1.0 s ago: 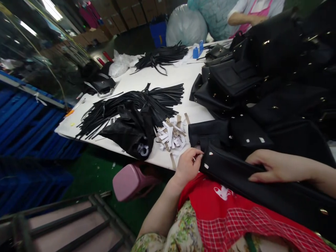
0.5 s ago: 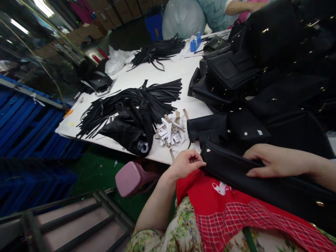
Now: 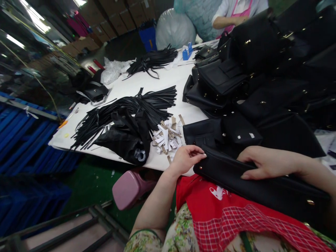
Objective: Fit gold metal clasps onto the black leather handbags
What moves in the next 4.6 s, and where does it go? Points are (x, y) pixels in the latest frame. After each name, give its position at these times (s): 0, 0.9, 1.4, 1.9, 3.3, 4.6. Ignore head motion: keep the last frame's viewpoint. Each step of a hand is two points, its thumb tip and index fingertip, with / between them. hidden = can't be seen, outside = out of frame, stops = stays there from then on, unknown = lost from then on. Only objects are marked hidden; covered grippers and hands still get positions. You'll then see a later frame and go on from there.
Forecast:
black leather handbag: (257, 182) (238, 164) (243, 171) (222, 162) (291, 159) (244, 153)
left hand: (206, 156)/(204, 153) (218, 154)/(217, 152) (176, 139)/(178, 142) (200, 122)/(204, 122) (193, 110)/(198, 108) (219, 160)/(217, 165)
right hand: (241, 176)/(245, 176) (222, 162)/(227, 156) (292, 187)/(260, 183) (259, 187)/(231, 178) (317, 123)/(317, 143) (229, 172)/(232, 183)

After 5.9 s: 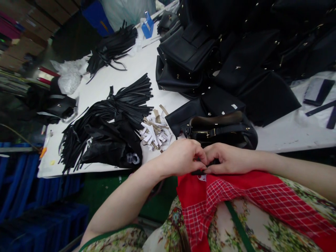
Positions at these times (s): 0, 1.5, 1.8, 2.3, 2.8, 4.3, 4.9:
left hand: (202, 166)/(206, 166) (206, 164)/(201, 164) (202, 164)/(200, 164) (205, 162)/(204, 162) (206, 160)/(202, 161) (196, 141)/(200, 141) (199, 141)/(195, 146)
right hand: (205, 174)/(205, 177) (205, 171)/(202, 173) (206, 166)/(202, 168) (205, 168)/(205, 171) (206, 168)/(204, 171) (214, 153)/(212, 159) (208, 156)/(204, 160)

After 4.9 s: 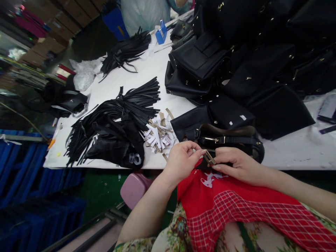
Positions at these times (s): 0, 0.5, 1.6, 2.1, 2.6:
left hand: (205, 150)/(200, 155) (206, 149)/(203, 154) (202, 146)/(203, 152) (205, 139)/(208, 143) (210, 143)/(208, 148)
right hand: (213, 167)/(209, 171) (214, 166)/(210, 170) (211, 157)/(211, 161) (211, 148)/(214, 152) (210, 153)/(213, 158)

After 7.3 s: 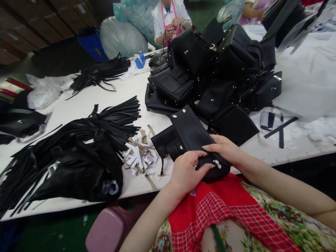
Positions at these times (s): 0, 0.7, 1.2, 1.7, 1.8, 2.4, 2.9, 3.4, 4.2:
black leather handbag: (198, 143) (202, 145) (203, 141) (205, 136) (213, 145) (211, 151) (189, 160) (186, 162) (184, 156)
left hand: (213, 164)/(208, 156) (166, 155)/(165, 163) unknown

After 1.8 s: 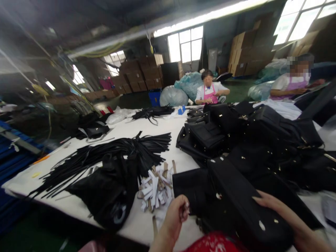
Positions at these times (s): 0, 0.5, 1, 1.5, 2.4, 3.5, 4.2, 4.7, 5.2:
black leather handbag: (244, 206) (243, 217) (215, 216) (213, 213) (210, 207) (224, 235) (222, 230) (227, 211) (226, 214)
left hand: (187, 200)/(187, 209) (139, 200)/(132, 211) (138, 207)/(137, 216) (160, 198)/(161, 199) (189, 194)/(190, 195) (190, 198)/(185, 203) (184, 211)/(182, 211) (183, 210)/(179, 210) outside
right hand: (253, 200)/(242, 194) (253, 216)/(244, 202) (224, 210)/(216, 206) (237, 217)/(221, 213) (236, 237)/(228, 227) (223, 234)/(211, 225) (222, 230)/(211, 221) (226, 205)/(219, 199) (223, 208)/(216, 201)

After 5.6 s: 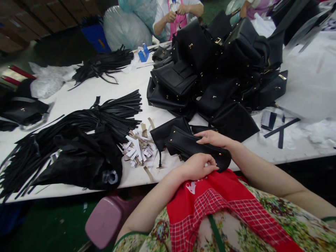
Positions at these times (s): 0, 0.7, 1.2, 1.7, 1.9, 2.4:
black leather handbag: (198, 148) (206, 139) (203, 138) (211, 124) (212, 136) (190, 156)
left hand: (216, 166)/(213, 168) (165, 159)/(166, 159) (157, 157)/(159, 157) (161, 151)/(160, 151) (168, 148)/(170, 148) (193, 151)/(190, 145)
right hand: (197, 142)/(191, 138) (207, 138)/(205, 129) (211, 137)/(208, 131) (218, 114)/(221, 120) (216, 121)/(217, 128) (198, 146)/(204, 153)

